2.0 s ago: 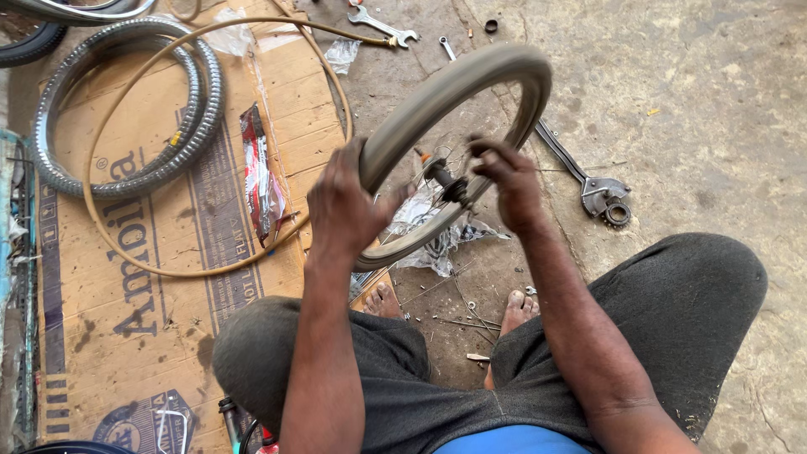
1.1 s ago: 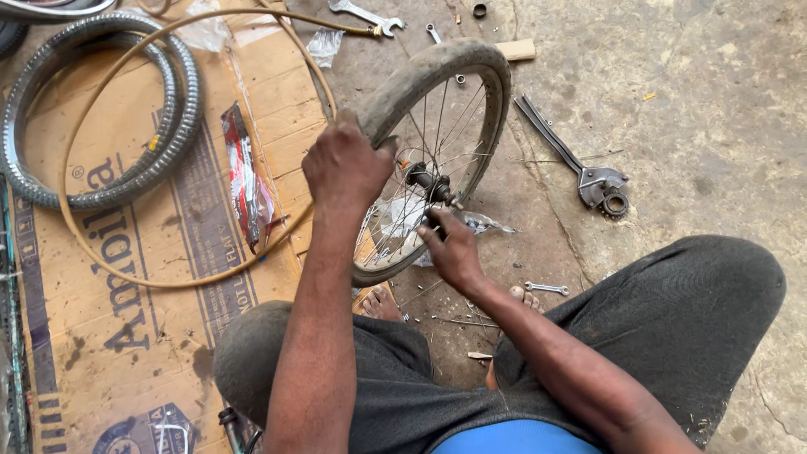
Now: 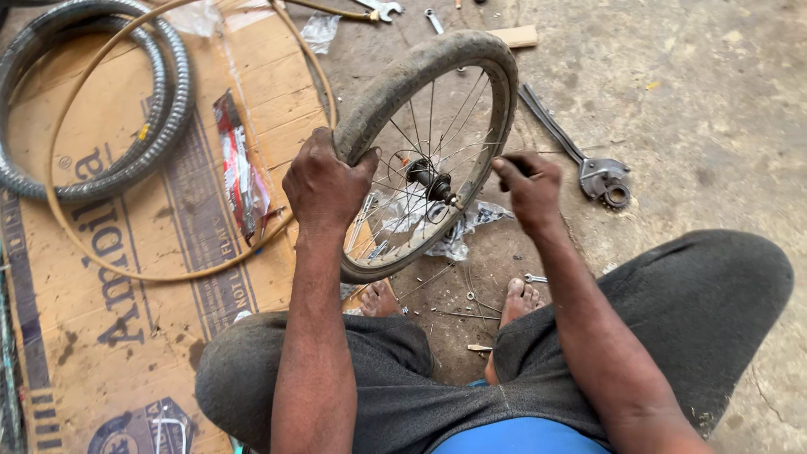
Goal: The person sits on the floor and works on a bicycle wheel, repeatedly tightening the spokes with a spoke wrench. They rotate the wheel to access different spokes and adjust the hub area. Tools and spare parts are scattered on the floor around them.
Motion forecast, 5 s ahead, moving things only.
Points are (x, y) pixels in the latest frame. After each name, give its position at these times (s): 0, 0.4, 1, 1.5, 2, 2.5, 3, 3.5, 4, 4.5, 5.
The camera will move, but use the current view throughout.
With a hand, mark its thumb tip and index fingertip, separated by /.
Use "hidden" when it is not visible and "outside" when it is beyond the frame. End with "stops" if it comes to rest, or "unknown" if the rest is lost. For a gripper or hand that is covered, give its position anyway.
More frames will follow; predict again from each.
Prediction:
bicycle wheel with dusty tire: (426, 164) (463, 174) (456, 167) (444, 161) (437, 159) (439, 159) (430, 160) (385, 167) (404, 167) (416, 166) (445, 174)
left hand: (379, 156)/(337, 144) (450, 180)/(409, 152) (425, 166)/(382, 144) (414, 138)/(370, 127) (399, 136)/(355, 126) (398, 143)/(351, 128) (376, 151)/(333, 139) (320, 153)/(291, 161) (342, 166)/(307, 166) (353, 166)/(312, 154) (391, 197)/(349, 178)
right hand: (497, 163)/(496, 167) (488, 166)/(482, 165) (492, 159)/(489, 163) (425, 259)/(405, 247) (443, 234)/(455, 216) (433, 232)/(442, 220) (457, 211)/(456, 213) (440, 215)/(438, 206) (436, 187)/(431, 182) (457, 174)/(454, 169) (481, 161)/(474, 160)

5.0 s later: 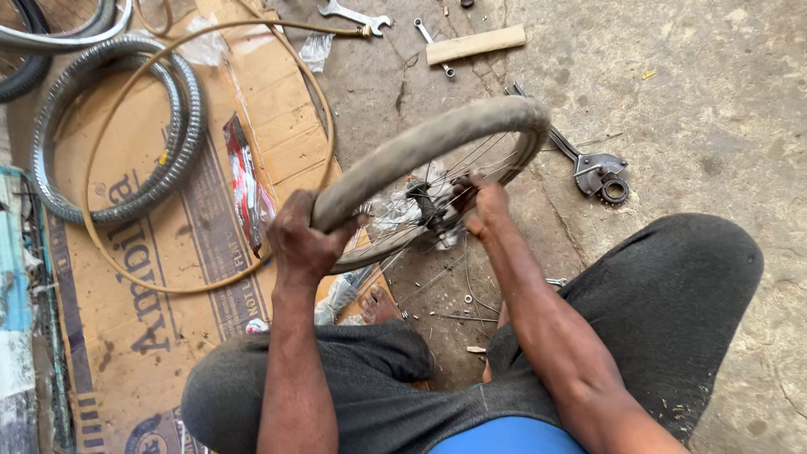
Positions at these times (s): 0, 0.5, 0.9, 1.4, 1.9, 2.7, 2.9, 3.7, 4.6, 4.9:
bicycle wheel with dusty tire: (429, 187) (409, 178) (380, 174) (379, 174) (377, 177) (374, 174) (378, 171) (383, 175) (382, 183) (380, 183)
left hand: (368, 218)/(326, 203) (353, 188)/(304, 167) (326, 176)/(285, 176) (315, 176)/(279, 175) (313, 182)/(271, 180) (309, 179)/(270, 181) (316, 179)/(275, 182) (319, 184)/(272, 185) (362, 159)/(310, 145) (363, 160)/(310, 140)
right hand: (470, 168)/(464, 167) (376, 247)/(365, 231) (462, 213)/(461, 209) (432, 212)/(435, 218) (442, 199)/(436, 192) (426, 199)/(420, 198) (419, 198)/(418, 195) (424, 194)/(420, 194) (421, 218)/(420, 213) (423, 223)/(420, 219)

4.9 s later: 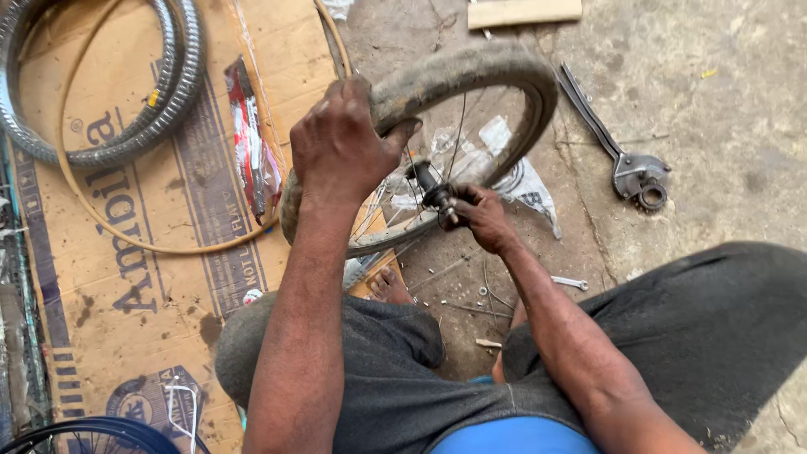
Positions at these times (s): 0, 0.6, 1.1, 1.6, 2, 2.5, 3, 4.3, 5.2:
bicycle wheel with dusty tire: (420, 154) (419, 163) (419, 159) (426, 161) (438, 174) (459, 166) (470, 151) (478, 150) (462, 160)
left hand: (416, 128)/(363, 97) (414, 134)/(364, 105) (412, 125)/(355, 103) (433, 105)/(381, 88) (431, 122)/(395, 100) (459, 114)/(426, 72) (495, 87)/(460, 42) (548, 57)/(530, 43) (488, 117)/(469, 69)
right hand: (451, 202)/(447, 196) (453, 196)/(446, 199) (453, 201)/(452, 190) (473, 221)/(489, 196) (448, 231)/(458, 207) (462, 215)/(473, 199) (477, 197)/(487, 206) (496, 179)/(489, 196) (506, 154)/(500, 170)

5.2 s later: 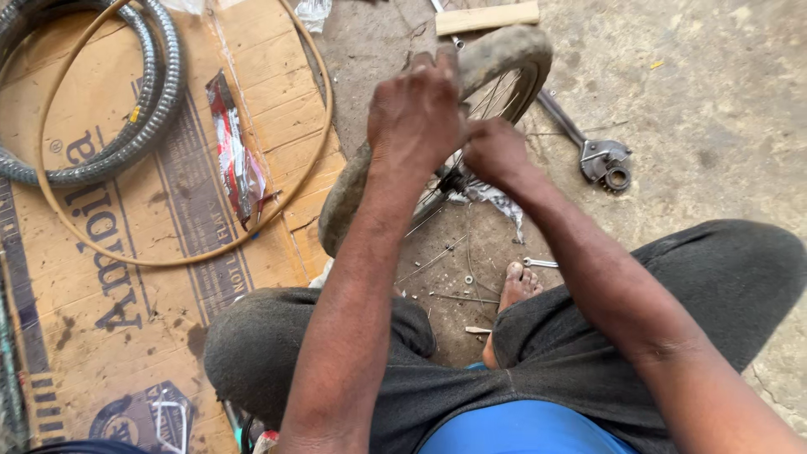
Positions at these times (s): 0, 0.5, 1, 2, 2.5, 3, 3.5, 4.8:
bicycle wheel with dusty tire: (435, 145) (412, 148) (400, 145) stops
small dark ring: hidden hidden hidden (433, 176) (455, 187) hidden hidden (463, 167)
left hand: (457, 102)/(436, 56) (413, 104)/(386, 69) (403, 100)/(366, 64) (402, 97)/(367, 64) (401, 96)/(364, 62) (395, 98)/(358, 76) (390, 95)/(350, 72) (382, 90)/(343, 68)
right hand: (476, 142)/(471, 158) (460, 159)/(457, 152) (470, 168)/(467, 161) (462, 173)/(447, 172) (474, 184)/(469, 184) (684, 116)/(667, 115) (439, 189)/(452, 179) (481, 168)/(478, 174)

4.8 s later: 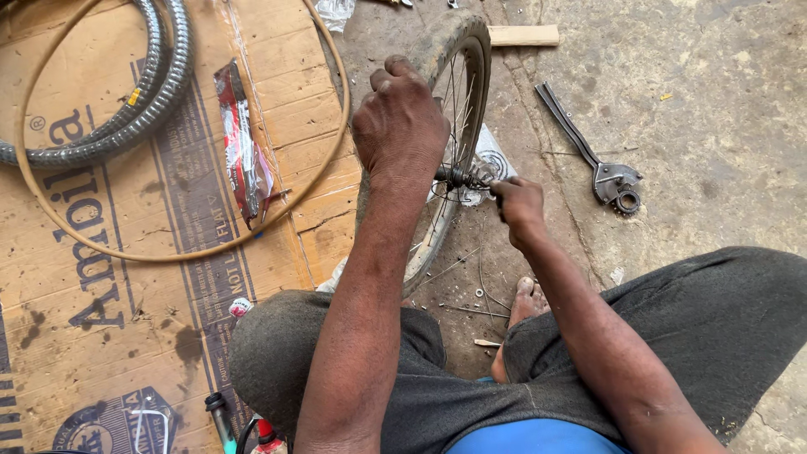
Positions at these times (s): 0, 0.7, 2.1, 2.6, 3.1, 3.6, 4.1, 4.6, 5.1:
bicycle wheel with dusty tire: (429, 158) (431, 164) (445, 163) (444, 157) (442, 158) (452, 161) (453, 161) (461, 159) (462, 158)
small dark ring: (484, 182) (598, 187) (639, 54) stops
left hand: (420, 100)/(384, 74) (423, 106)/(395, 79) (459, 118)/(430, 78) (458, 116)/(424, 76) (455, 115)/(423, 79) (474, 119)/(443, 81) (478, 119)/(449, 75) (486, 117)/(460, 77) (484, 112)/(457, 69)
right hand: (495, 185)/(491, 189) (605, 183)/(601, 184) (496, 181)/(488, 184) (478, 157)/(479, 158) (480, 177)/(477, 163) (473, 168)/(470, 177) (455, 164)/(467, 176) (485, 165)/(478, 165) (494, 173)/(491, 160)

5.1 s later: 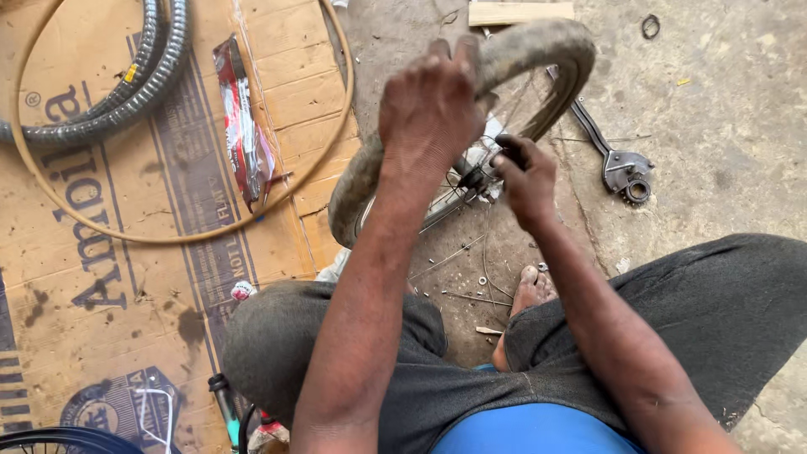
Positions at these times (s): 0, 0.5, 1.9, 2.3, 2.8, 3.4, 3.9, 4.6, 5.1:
bicycle wheel with dusty tire: (462, 141) (454, 146) (430, 156) (427, 153) (425, 157) (431, 153) (434, 157) (448, 157) (435, 152)
left hand: (484, 92)/(455, 48) (474, 99)/(443, 57) (414, 93)/(348, 39) (412, 96)/(350, 40) (416, 100)/(354, 44) (419, 93)/(362, 44) (433, 93)/(372, 43) (456, 109)/(401, 43) (424, 93)/(369, 43)
right hand: (496, 156)/(494, 143) (509, 149)/(506, 148) (455, 192)/(463, 170) (471, 181)/(478, 185) (448, 209)/(452, 206) (453, 184)/(459, 195) (455, 216)/(438, 199) (475, 172)/(484, 182) (477, 217)/(481, 230)

